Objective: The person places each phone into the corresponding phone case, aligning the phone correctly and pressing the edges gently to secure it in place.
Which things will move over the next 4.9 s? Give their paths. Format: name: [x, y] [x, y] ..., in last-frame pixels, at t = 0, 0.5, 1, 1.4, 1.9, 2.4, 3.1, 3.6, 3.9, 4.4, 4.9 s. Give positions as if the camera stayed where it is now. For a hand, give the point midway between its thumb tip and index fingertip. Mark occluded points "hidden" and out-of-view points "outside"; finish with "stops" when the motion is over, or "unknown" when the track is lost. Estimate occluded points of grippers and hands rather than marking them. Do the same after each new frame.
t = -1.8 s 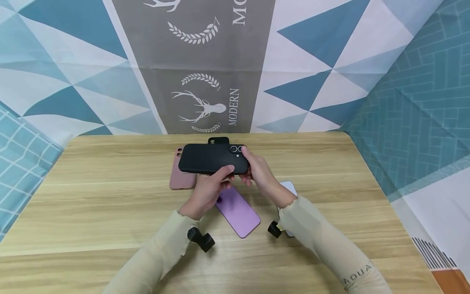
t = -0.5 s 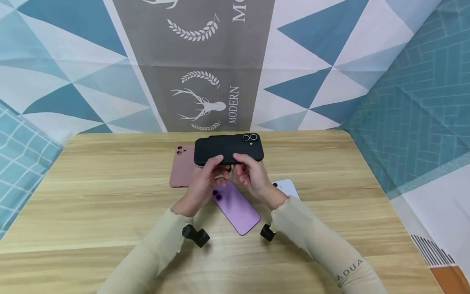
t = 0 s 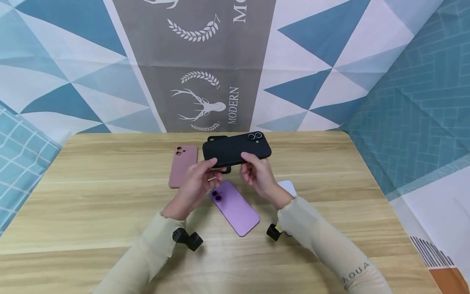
phone in black case: [236, 149] [241, 150] [235, 148] [236, 147] [235, 149] [234, 153] [237, 155] [242, 154] [260, 148] [280, 147] [284, 148]
left hand: [215, 164] [219, 167] [217, 168] [219, 171] [226, 176] [219, 170] [224, 171] [221, 173] [193, 162] [171, 160] [173, 167]
right hand: [239, 164] [231, 169] [230, 166] [228, 164] [233, 161] [237, 163] [243, 157] [248, 155] [267, 150] [287, 147] [290, 148]

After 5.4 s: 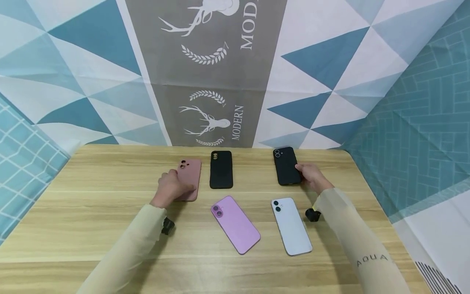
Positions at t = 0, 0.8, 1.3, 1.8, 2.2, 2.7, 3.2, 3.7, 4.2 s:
left hand: [179, 182] [180, 185] [175, 183] [174, 181] [174, 180] [173, 180] [171, 177] stops
right hand: [294, 166] [283, 173] [282, 180] [283, 183] [287, 196] [282, 217] [284, 222] [286, 216] [292, 213]

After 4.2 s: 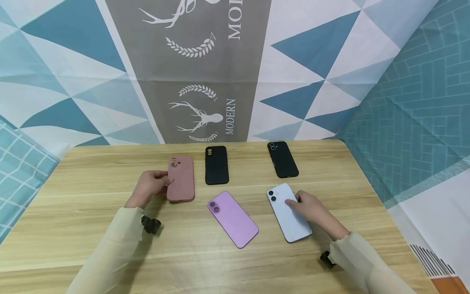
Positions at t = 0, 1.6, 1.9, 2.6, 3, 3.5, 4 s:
pink phone case: [181, 178] [198, 182] [205, 183] [222, 184] [231, 185] [243, 187] [249, 187]
white phone: [289, 212] [285, 195] [283, 194] [281, 193] [279, 193] [276, 192] [275, 192]
left hand: [164, 177] [179, 182] unknown
right hand: [289, 205] [286, 186] [285, 185] [284, 184] [282, 183] [278, 182] [277, 181]

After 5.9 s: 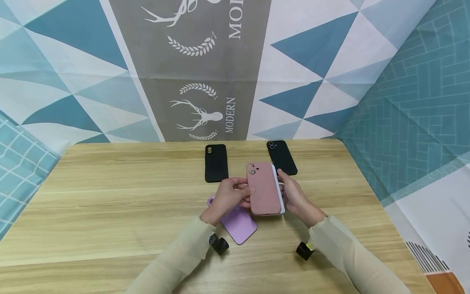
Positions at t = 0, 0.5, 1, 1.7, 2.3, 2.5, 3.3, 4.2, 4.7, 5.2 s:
pink phone case: [263, 188] [263, 187] [264, 187] [265, 189] [268, 189] [270, 191] [268, 213] [264, 207] [245, 186] [235, 182]
left hand: [249, 188] [250, 188] [250, 190] [251, 191] [250, 186] [245, 179] [247, 196] [241, 194] [218, 182] [208, 180]
right hand: [271, 174] [271, 175] [270, 176] [270, 174] [266, 181] [267, 182] [257, 201] [260, 191] [266, 187] [262, 196]

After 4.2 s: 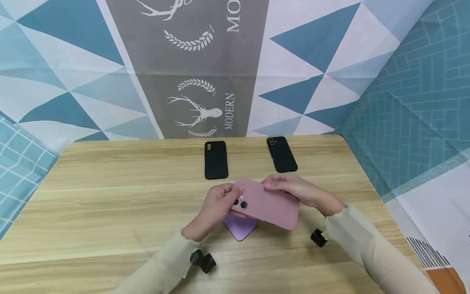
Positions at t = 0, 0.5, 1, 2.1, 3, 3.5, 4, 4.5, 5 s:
pink phone case: [264, 203] [245, 183] [235, 179] [226, 179] [221, 176] stops
left hand: [241, 191] [217, 179] [207, 177] [198, 178] [192, 175] stops
right hand: [260, 188] [266, 184] [262, 192] [253, 191] [250, 192] [250, 193] [252, 191] [249, 192] [248, 189]

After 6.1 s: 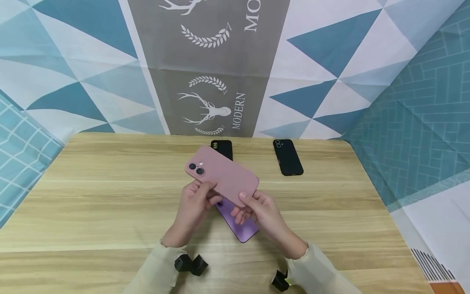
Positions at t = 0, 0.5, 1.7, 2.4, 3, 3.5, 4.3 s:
pink phone case: [222, 176] [228, 199] [234, 215] [231, 210] [231, 198] [240, 180] [250, 175]
left hand: [214, 184] [215, 195] [228, 205] [223, 202] [226, 206] [224, 202] [228, 202]
right hand: [237, 198] [245, 182] [240, 192] [235, 208] [238, 195] [246, 183] [249, 181]

